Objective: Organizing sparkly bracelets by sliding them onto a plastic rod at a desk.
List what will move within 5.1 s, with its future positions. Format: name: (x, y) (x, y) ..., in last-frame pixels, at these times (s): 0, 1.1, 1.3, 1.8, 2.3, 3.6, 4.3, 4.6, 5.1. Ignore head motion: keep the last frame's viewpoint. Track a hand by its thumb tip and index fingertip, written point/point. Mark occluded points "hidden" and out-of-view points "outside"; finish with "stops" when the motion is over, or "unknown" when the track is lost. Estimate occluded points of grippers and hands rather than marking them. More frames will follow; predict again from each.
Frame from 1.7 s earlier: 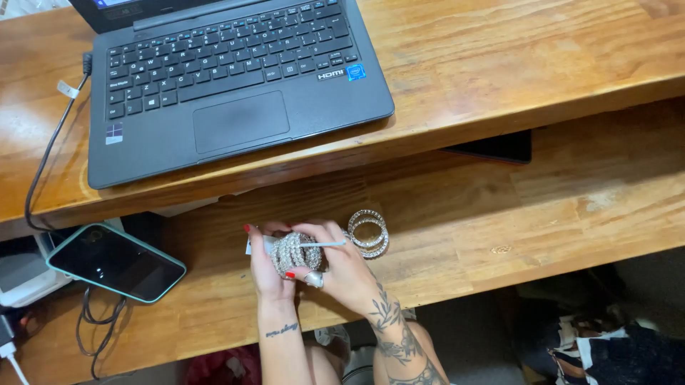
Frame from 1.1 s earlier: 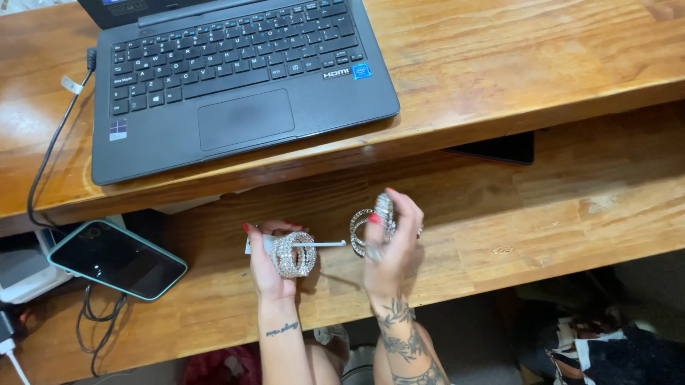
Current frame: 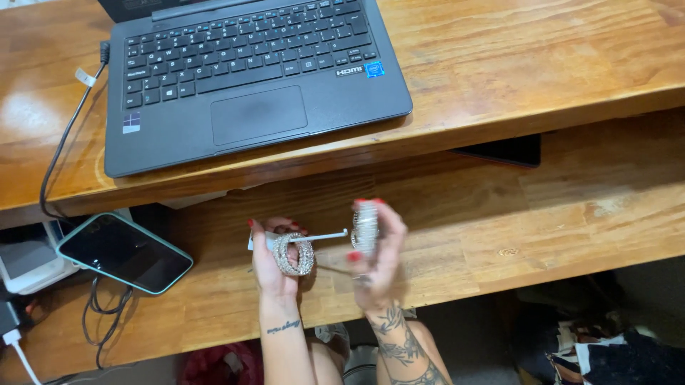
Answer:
white plastic hook rod: (302, 238) (299, 244) (297, 242) (294, 242) (299, 250) (277, 241) (290, 243) (305, 245) (302, 238)
sparkly rhinestone bracelet: (366, 229) (364, 202) stops
sparkly rhinestone bracelet: (298, 255) (316, 247) (347, 234) (362, 223) (368, 220) hidden (384, 223) (354, 247) (380, 240)
sparkly rhinestone bracelet: hidden (293, 260) (293, 258) (290, 256) (302, 258) (366, 220) (391, 225) (317, 261) (293, 240)
left hand: (249, 221)/(284, 222) (254, 221)/(293, 201) (253, 223)/(291, 209) (246, 224)/(286, 210) (259, 223)/(301, 199) (233, 230)/(248, 237) (249, 224)/(264, 232) (274, 219)/(294, 229) (257, 224)/(288, 227)
right hand: (347, 255)/(375, 203) (302, 267)/(303, 221) (334, 249)/(355, 212) (338, 230)/(349, 201) (285, 281)/(290, 233) (347, 225)/(358, 196) (369, 215)/(391, 203) (342, 247)/(345, 222) (360, 244)/(393, 217)

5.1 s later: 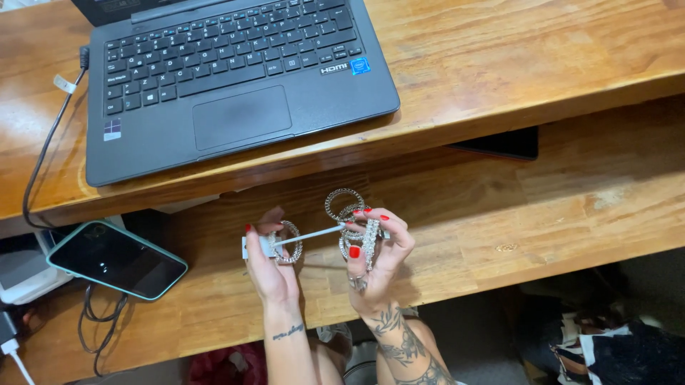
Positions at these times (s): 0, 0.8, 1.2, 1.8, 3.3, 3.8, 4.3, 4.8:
white plastic hook rod: (295, 240) (302, 244) (302, 240) (287, 237) (302, 240) (281, 244) (288, 251) (278, 240)
sparkly rhinestone bracelet: (358, 230) (358, 230) (358, 230) hidden (324, 240) (298, 244) hidden hidden
sparkly rhinestone bracelet: (345, 205) (345, 205) (345, 205) (345, 205) (345, 205) (345, 205) (345, 205) (325, 211)
sparkly rhinestone bracelet: (370, 242) (346, 245) (320, 253) (286, 255) hidden hidden hidden hidden
left hand: (249, 227)/(280, 229) (263, 225)/(291, 227) (262, 225)/(291, 217) (250, 228)/(272, 228) (272, 222)/(291, 219) (255, 224)/(278, 219) (256, 230)/(279, 229) (241, 230)/(263, 227)
right hand: (350, 246)/(384, 217) (321, 244)/(345, 208) (291, 268)/(358, 203) (329, 232)/(340, 201) (305, 253)/(343, 201) (326, 235)/(337, 206) (323, 244)/(320, 226) (338, 234)/(343, 230)

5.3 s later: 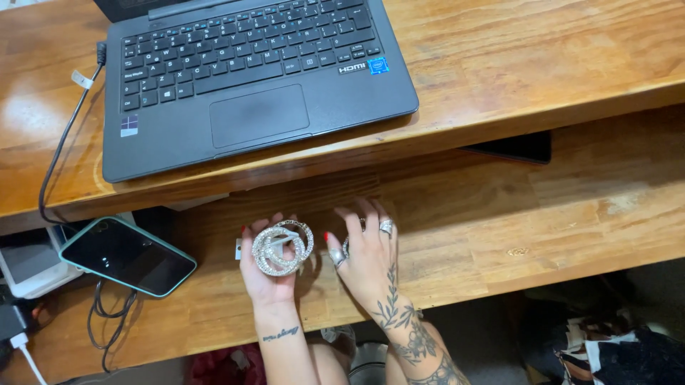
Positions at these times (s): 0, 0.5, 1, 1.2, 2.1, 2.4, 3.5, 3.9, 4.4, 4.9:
white plastic hook rod: (273, 243) (287, 237) (321, 240) (322, 238) (314, 230) (328, 233) (283, 237) (279, 236) (299, 234) (318, 227)
sparkly rhinestone bracelet: (370, 243) (370, 243) (370, 243) (370, 243) (401, 219) (376, 234) (306, 243) (301, 243) (318, 240) (333, 234)
sparkly rhinestone bracelet: hidden (359, 233) (343, 240) (333, 244) hidden hidden hidden hidden hidden hidden
left hand: (243, 228)/(264, 224) (250, 226)/(272, 224) (276, 217)/(301, 215) (274, 219)/(302, 211) (269, 218)/(293, 212) (284, 215)/(310, 211) (250, 225)/(267, 223) (244, 228)/(262, 225) (262, 221)/(283, 222) (297, 222)/(310, 213)
right hand: (328, 234)/(337, 208) (350, 236)/(352, 210) (320, 254)/(395, 183) (393, 225)/(394, 184) (396, 214)/(419, 192) (353, 232)/(410, 191) (332, 254)/(328, 226) (324, 252)/(321, 223) (305, 278)/(318, 215) (327, 249)/(332, 212)

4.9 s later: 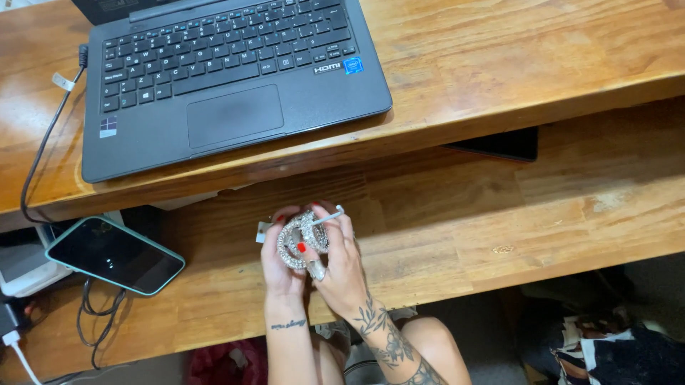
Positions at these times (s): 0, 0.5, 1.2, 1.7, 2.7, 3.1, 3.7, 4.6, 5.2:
white plastic hook rod: (305, 225) (323, 227) (312, 220) (324, 232) (310, 227) (314, 227) (311, 228) (313, 231) (306, 233)
sparkly rhinestone bracelet: (314, 231) (335, 230) (370, 220) (377, 214) stops
sparkly rhinestone bracelet: hidden hidden hidden (328, 234) (353, 218) (353, 218) (353, 218) (353, 218) hidden
sparkly rhinestone bracelet: hidden hidden hidden hidden (311, 239) (309, 239) (362, 227) (348, 227) hidden
sparkly rhinestone bracelet: hidden hidden hidden hidden hidden hidden hidden (305, 245) (342, 230)
left hand: (284, 221)/(297, 211) (291, 212)/(312, 212) (270, 213)/(293, 209) (287, 212)/(310, 211) (272, 214)/(293, 210) (273, 216)/(299, 212) (267, 217)/(293, 213) stops
right hand: (310, 246)/(315, 210) (327, 230)/(335, 195) (350, 231)/(357, 194) (311, 254)/(335, 194) (285, 265)/(302, 205) (288, 268)/(311, 202) (337, 244)/(381, 199) (290, 268)/(299, 207) (323, 250)/(353, 199)

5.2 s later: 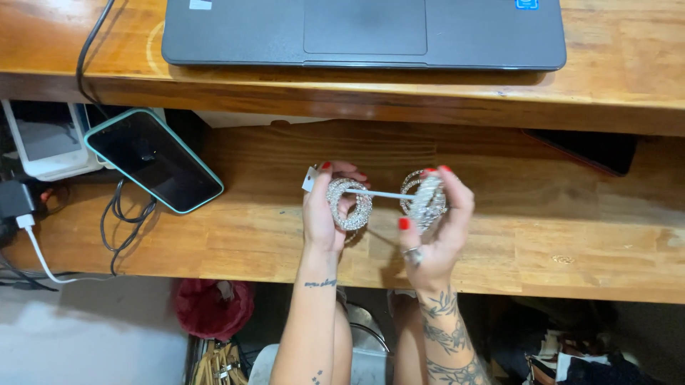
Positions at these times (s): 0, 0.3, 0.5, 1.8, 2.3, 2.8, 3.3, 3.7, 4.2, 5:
white plastic hook rod: (362, 192) (352, 179) (353, 183) (343, 186) (351, 186) (333, 186) (339, 173) (345, 167) (371, 182) (362, 194)
sparkly rhinestone bracelet: (428, 201) (424, 189) (424, 185) (418, 159) stops
sparkly rhinestone bracelet: hidden (341, 200) (346, 201) (416, 193) (426, 187) stops
sparkly rhinestone bracelet: hidden hidden hidden (333, 200) (354, 201) (458, 185) (419, 192) (453, 175) (463, 200) (348, 201)
left hand: (329, 166)/(352, 168) (310, 163)/(334, 165) (317, 163)/(340, 167) (311, 164)/(332, 166) (329, 169)/(352, 167) (289, 167)/(306, 180) (312, 164)/(324, 169) (315, 166)/(324, 168) (338, 165)/(352, 159) (325, 166)/(351, 159)
right hand: (400, 218)/(446, 170) (403, 195)/(436, 176) (374, 212)/(396, 171) (394, 200)/(425, 171) (348, 224)/(349, 216) (426, 203)/(437, 201) (398, 208)/(410, 199) (430, 197)/(440, 193) (452, 237)/(465, 214) (390, 207)/(406, 196)

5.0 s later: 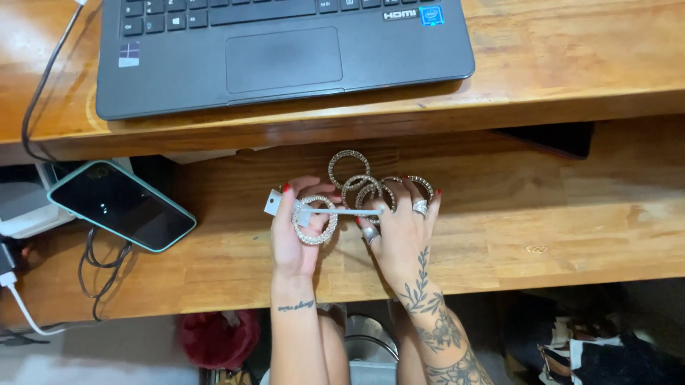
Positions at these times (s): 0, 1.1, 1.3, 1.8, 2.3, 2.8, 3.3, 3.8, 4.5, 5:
white plastic hook rod: (327, 211) (311, 209) (311, 209) (319, 211) (322, 219) (311, 215) (332, 220) (317, 217) (331, 219) (310, 214)
sparkly rhinestone bracelet: (415, 195) (415, 195) (415, 195) (415, 195) (415, 195) (415, 195) (415, 195) (395, 205) (348, 222) (332, 219)
sparkly rhinestone bracelet: (375, 202) (375, 202) (375, 202) (375, 202) (375, 202) (386, 199) (343, 226) hidden hidden hidden
sparkly rhinestone bracelet: (375, 197) (377, 206) (374, 205) (410, 205) (326, 229) hidden hidden hidden hidden hidden
sparkly rhinestone bracelet: (349, 169) (349, 169) (349, 169) (349, 169) (349, 169) (349, 169) (349, 169) (349, 169) (349, 169) (358, 188)
sparkly rhinestone bracelet: (362, 194) (314, 216) (312, 217) hidden hidden hidden hidden hidden hidden hidden
left hand: (287, 188)/(313, 178) (277, 190)/(303, 181) (278, 189)/(301, 182) (280, 190)/(303, 190) (287, 190)/(313, 184) (278, 194)/(299, 195) (293, 193)/(320, 189) (279, 186)/(303, 187) (290, 189)/(313, 189) (276, 190)/(297, 185)
right hand: (358, 219)/(370, 207) (353, 216)/(361, 199) (357, 221)/(366, 204) (396, 225)/(418, 209) (371, 222)/(388, 181) (373, 212)/(384, 188) (381, 254)/(401, 202) (375, 214)/(377, 189) (426, 242)/(457, 213) (354, 221)/(358, 199)

